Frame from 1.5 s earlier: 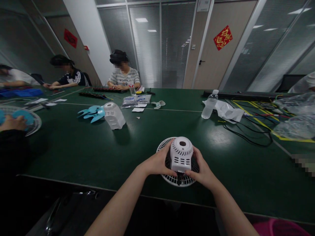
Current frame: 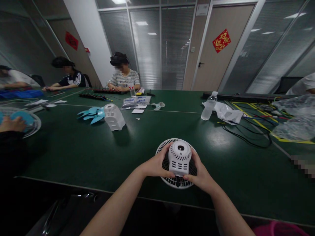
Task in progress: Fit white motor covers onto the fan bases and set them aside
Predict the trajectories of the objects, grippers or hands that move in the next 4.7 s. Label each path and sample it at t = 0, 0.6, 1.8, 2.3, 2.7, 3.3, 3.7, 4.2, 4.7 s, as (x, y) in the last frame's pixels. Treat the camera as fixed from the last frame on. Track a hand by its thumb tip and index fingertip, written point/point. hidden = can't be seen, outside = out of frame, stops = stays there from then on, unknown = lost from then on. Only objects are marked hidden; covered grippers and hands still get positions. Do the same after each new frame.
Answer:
left hand: (174, 178)/(174, 142) (174, 177)/(174, 141) (175, 177)/(172, 143) (176, 178)/(173, 143) (175, 179)/(171, 144) (167, 177)/(164, 163) (179, 182)/(167, 160) (184, 174)/(167, 156) (181, 170)/(165, 152)
right hand: (183, 176)/(188, 147) (181, 174)/(188, 146) (183, 173)/(188, 148) (183, 174)/(188, 149) (182, 175)/(187, 149) (207, 157)/(204, 152) (200, 158)/(200, 153) stops

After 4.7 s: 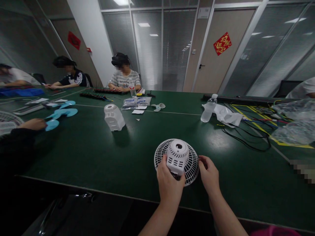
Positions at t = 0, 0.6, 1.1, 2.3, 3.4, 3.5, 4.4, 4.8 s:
white vented motor cover: (177, 157) (177, 154) (146, 150) (82, 141) (76, 108) (91, 99) (110, 109) (110, 109)
round white fan grille base with motor: (177, 165) (177, 167) (150, 160) (90, 148) (93, 145) stops
left hand: (179, 172)/(164, 154) (175, 171)/(161, 151) (146, 166)/(130, 152) (91, 150)/(60, 145) (86, 113)/(64, 109) (96, 106)/(78, 103) (116, 113)/(102, 108) (120, 121)/(101, 116)

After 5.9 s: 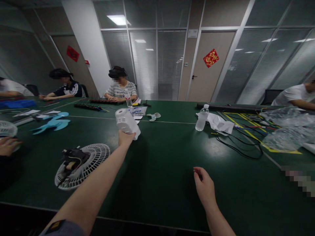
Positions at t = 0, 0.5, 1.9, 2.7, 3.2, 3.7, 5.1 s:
white vented motor cover: (125, 120) (165, 122) (168, 120) stops
round white fan grille base with motor: (82, 165) (82, 165) (85, 166) (94, 167) (99, 167) (158, 173) (172, 179)
stack of white motor covers: (131, 130) (166, 133) stops
left hand: (136, 132)/(125, 130) (170, 137)/(160, 132) (83, 163)/(72, 163) unknown
right hand: (196, 172)/(193, 168) (196, 172)/(194, 168) (196, 172)/(193, 168) (195, 172)/(194, 169) (195, 172)/(193, 168) (189, 173)/(186, 165) (193, 169)/(193, 163)

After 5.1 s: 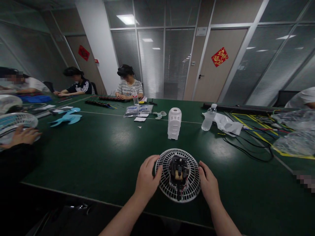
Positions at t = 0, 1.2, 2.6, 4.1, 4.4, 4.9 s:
white vented motor cover: (175, 118) (175, 117) (142, 154) (181, 170) (181, 171) (180, 165)
left hand: (160, 165)/(161, 156) (180, 123)/(171, 117) (148, 163)/(139, 158) (188, 186)/(171, 170) (178, 194)/(169, 162) (181, 185)/(173, 150)
right hand: (200, 167)/(199, 161) (202, 166)/(199, 162) (201, 167)/(198, 162) (192, 186)/(193, 162) (186, 193)/(192, 162) (181, 183)/(191, 158)

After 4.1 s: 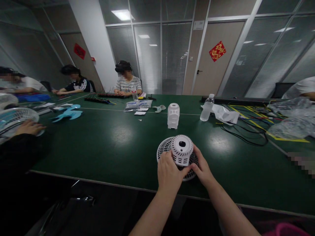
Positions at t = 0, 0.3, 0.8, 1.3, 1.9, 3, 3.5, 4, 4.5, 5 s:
left hand: (188, 164)/(172, 150) (179, 170)/(170, 143) (181, 163)/(173, 133) (180, 160)/(172, 134) (177, 168)/(173, 137) (176, 168)/(174, 138) stops
right hand: (192, 163)/(192, 144) (187, 169)/(191, 143) (182, 161)/(190, 140) (181, 159)/(188, 138) (183, 162)/(188, 141) (182, 167)/(187, 143) (181, 166)/(187, 144) (183, 164)/(187, 143) (182, 165)/(186, 142) (180, 164)/(185, 143)

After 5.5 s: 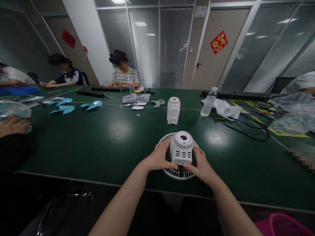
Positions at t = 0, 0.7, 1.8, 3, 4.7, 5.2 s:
white vented motor cover: (182, 147) (182, 148) (181, 147) (93, 135) (80, 134) (128, 138)
round white fan grille base with motor: (179, 161) (179, 161) (180, 157) (107, 144) (95, 142) (137, 147)
left hand: (177, 169)/(174, 138) (177, 172)/(166, 152) (182, 163)/(168, 145) (105, 148)/(77, 142) (94, 146)/(66, 143) (133, 151)/(113, 141)
right hand: (182, 164)/(187, 141) (205, 148)/(204, 143) (202, 150)/(203, 147) (203, 149)/(201, 148) unknown

